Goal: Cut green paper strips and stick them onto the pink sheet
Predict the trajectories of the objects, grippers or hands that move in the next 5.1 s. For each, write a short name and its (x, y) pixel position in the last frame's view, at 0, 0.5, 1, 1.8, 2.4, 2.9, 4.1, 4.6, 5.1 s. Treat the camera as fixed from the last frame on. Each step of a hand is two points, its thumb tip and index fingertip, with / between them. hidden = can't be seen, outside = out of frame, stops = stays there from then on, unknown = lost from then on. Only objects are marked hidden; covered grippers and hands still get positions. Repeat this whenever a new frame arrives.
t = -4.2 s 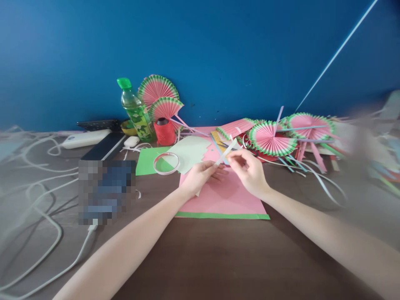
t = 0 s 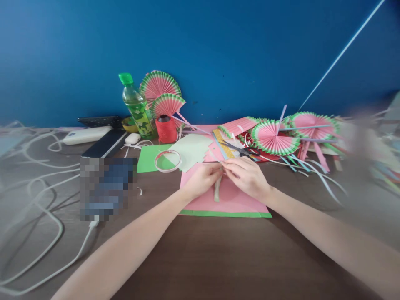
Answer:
pale green paper strip: (218, 181) (219, 168) (221, 166) (222, 166) (222, 165) (218, 165) (216, 165) (219, 167) (227, 156)
left hand: (223, 172)/(227, 177) (222, 168)/(227, 171) (222, 171)/(227, 177) (221, 171)/(227, 174) (221, 171)/(226, 173) (218, 168)/(224, 169) (220, 162)/(221, 159) (222, 163)/(216, 163) (226, 167)/(222, 171)
right hand: (227, 168)/(221, 168) (229, 166)/(224, 166) (228, 168)/(222, 169) (231, 163)/(227, 165) (230, 160)/(231, 164) (257, 137)/(258, 140) (226, 162)/(222, 161) (221, 168)/(222, 168) (229, 157)/(233, 163)

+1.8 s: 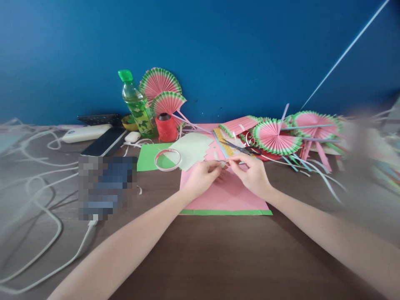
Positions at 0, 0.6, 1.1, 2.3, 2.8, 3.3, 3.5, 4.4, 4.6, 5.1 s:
pale green paper strip: (223, 165) (223, 164) (219, 164) (216, 164) (220, 166) (228, 155) (229, 154) (231, 154) stops
left hand: (222, 170)/(228, 173) (221, 170)/(227, 172) (219, 167)/(225, 168) (221, 161)/(222, 158) (223, 162)/(216, 163) (226, 167)/(223, 170) (227, 167)/(223, 169) (226, 162)/(220, 167) stops
right hand: (232, 162)/(228, 164) (231, 159)/(232, 163) (258, 135)/(260, 139) (227, 161)/(222, 160) (221, 167)/(222, 167) (230, 156)/(234, 162) (229, 156)/(232, 162) (230, 157)/(230, 162) (229, 158)/(230, 163) (239, 150)/(238, 158)

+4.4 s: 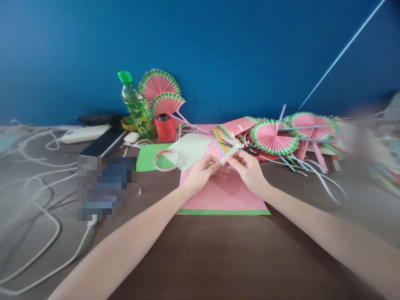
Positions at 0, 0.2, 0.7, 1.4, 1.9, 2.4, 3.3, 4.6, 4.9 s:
pale green paper strip: (229, 154) (229, 154) (232, 153) (227, 147) (225, 149) (223, 150) (219, 151) (219, 143) (219, 141)
left hand: (224, 162)/(218, 167) (226, 164)/(219, 168) (223, 165)/(219, 169) (222, 165)/(224, 168) (221, 169)/(225, 170) (221, 170)/(225, 172) (222, 170)/(226, 173) (202, 154)/(201, 155) (202, 153)/(201, 155)
right hand: (228, 158)/(228, 162) (227, 158)/(228, 164) (237, 150)/(236, 159) (226, 164)/(223, 164) (227, 166)/(225, 169) (228, 168)/(226, 171) (228, 169)/(226, 171) (268, 135)/(270, 138) (245, 142)/(239, 144)

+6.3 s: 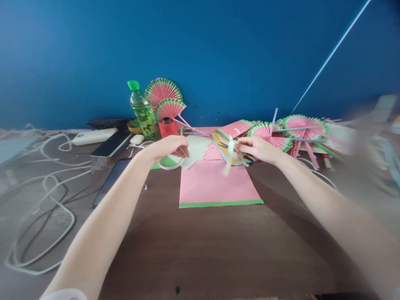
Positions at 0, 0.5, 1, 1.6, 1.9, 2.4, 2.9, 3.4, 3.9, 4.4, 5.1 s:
pale green paper strip: (230, 155) (223, 158) (220, 174) (220, 179) (220, 189) (221, 199) stops
left hand: (188, 146)/(187, 152) (220, 161)/(222, 161) (200, 179)/(206, 177) (194, 183)/(200, 182) (195, 194)/(202, 192) (195, 202)/(196, 199) stops
right hand: (233, 147)/(238, 153) (225, 160)/(242, 165) (232, 174)/(242, 177) (238, 180)/(244, 183) (240, 190)/(248, 190) (237, 201)/(252, 196) (237, 205)/(250, 199) (237, 205)/(250, 200) (238, 204)/(251, 199) (239, 204)/(251, 198) (239, 202)/(253, 196)

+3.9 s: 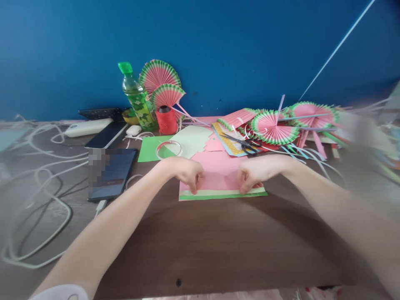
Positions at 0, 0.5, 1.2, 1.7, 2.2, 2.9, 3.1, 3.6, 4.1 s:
right hand: (241, 196)/(254, 191) (241, 196)/(254, 190) (242, 194)/(257, 188) (253, 193)/(261, 190) (261, 189)/(265, 189) (260, 190)/(265, 180) (262, 188)/(265, 180) (243, 190)/(258, 180) (261, 190)/(264, 177)

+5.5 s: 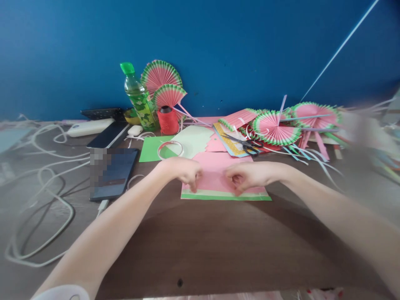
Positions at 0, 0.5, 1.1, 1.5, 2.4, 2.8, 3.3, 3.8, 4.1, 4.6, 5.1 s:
pale green paper strip: (224, 194) (225, 194) (225, 194) (225, 193) (232, 204) (231, 209) (212, 211) stops
pink sheet with green edge: (223, 176) (223, 176) (223, 176) (223, 176) (218, 184) (214, 188) (211, 190) stops
bright green paper sheet: (156, 149) (156, 149) (156, 149) (156, 149) (156, 149) (156, 149) (156, 148) (147, 130) (117, 92) (176, 125) (177, 128)
left hand: (194, 193)/(193, 189) (192, 194)/(192, 189) (190, 193)/(182, 185) (191, 209)/(202, 187) (229, 201)/(236, 176) (228, 213)/(242, 189) (151, 143)/(147, 138) (133, 120)/(136, 112) (89, 90)/(107, 85) (153, 120)/(156, 113) (154, 123)/(158, 118)
right hand: (236, 195)/(237, 190) (234, 198)/(237, 191) (237, 197)/(237, 189) (237, 198)/(237, 189) (228, 149)/(226, 149) (222, 161)/(220, 160) (220, 164)/(218, 161) (220, 163)/(218, 160) (231, 148)/(229, 149) (248, 152)/(245, 144) (253, 150)/(247, 146)

